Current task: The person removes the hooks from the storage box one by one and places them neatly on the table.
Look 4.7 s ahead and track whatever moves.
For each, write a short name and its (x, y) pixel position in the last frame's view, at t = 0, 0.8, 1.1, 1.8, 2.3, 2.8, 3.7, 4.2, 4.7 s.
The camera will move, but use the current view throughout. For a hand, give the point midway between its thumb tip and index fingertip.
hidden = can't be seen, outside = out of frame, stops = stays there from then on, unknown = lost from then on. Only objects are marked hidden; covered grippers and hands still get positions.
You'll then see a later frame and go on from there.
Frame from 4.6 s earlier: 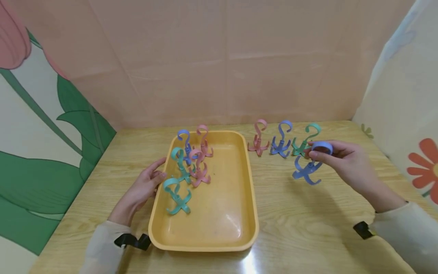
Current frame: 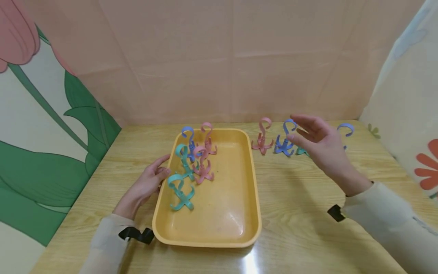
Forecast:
right hand: (299, 128) (240, 139) (221, 137) (207, 141) (205, 150) (205, 154) (205, 159) (205, 160) (203, 156)

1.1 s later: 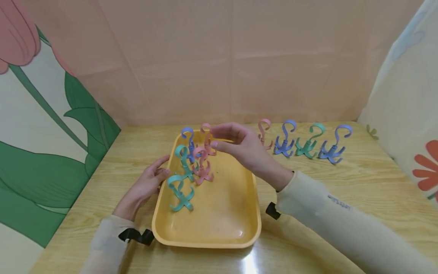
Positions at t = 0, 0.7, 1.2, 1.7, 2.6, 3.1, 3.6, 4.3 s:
right hand: (221, 138) (207, 142) (205, 151) (205, 155) (205, 160) (204, 161) (203, 157) (201, 156)

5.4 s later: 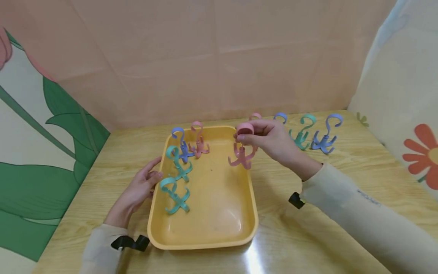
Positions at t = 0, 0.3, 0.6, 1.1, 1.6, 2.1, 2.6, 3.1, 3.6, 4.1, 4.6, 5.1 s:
pink plastic hook: (243, 146) (256, 146) (261, 147) (260, 153) (258, 154) stops
right hand: (245, 136) (260, 135) (267, 134) (266, 142) (264, 143) (266, 144) (267, 146) (267, 139) (266, 132) (238, 140) (199, 160) (178, 166)

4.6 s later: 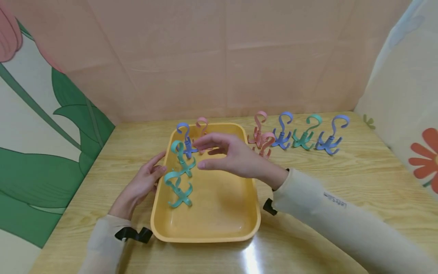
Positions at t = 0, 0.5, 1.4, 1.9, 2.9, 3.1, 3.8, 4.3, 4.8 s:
green plastic hook: (178, 190) (178, 190) (179, 190) (179, 190) (179, 191) (179, 191) (181, 186) (196, 177) (215, 171)
right hand: (204, 155) (183, 161) (171, 178) (173, 184) (174, 187) (174, 186) (177, 181) (192, 171) (212, 163)

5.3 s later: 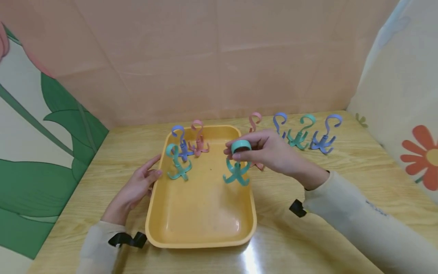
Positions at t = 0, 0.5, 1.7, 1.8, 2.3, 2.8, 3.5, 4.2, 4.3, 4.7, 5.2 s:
green plastic hook: (238, 163) (273, 158) (283, 155) stops
right hand: (239, 152) (277, 147) (287, 144) (288, 145) (288, 144) (290, 143) (295, 129) (255, 132) (247, 134) (219, 137) (195, 138)

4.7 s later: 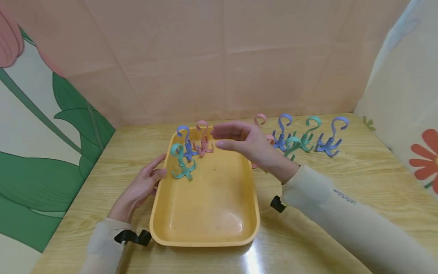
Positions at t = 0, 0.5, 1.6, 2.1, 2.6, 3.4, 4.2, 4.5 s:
green plastic hook: (181, 162) (181, 162) (182, 162) (182, 162) (183, 166) (184, 167) (194, 170) (202, 169)
right hand: (224, 137) (200, 138) (179, 148) (179, 152) (178, 157) (180, 157) (189, 160) (199, 159)

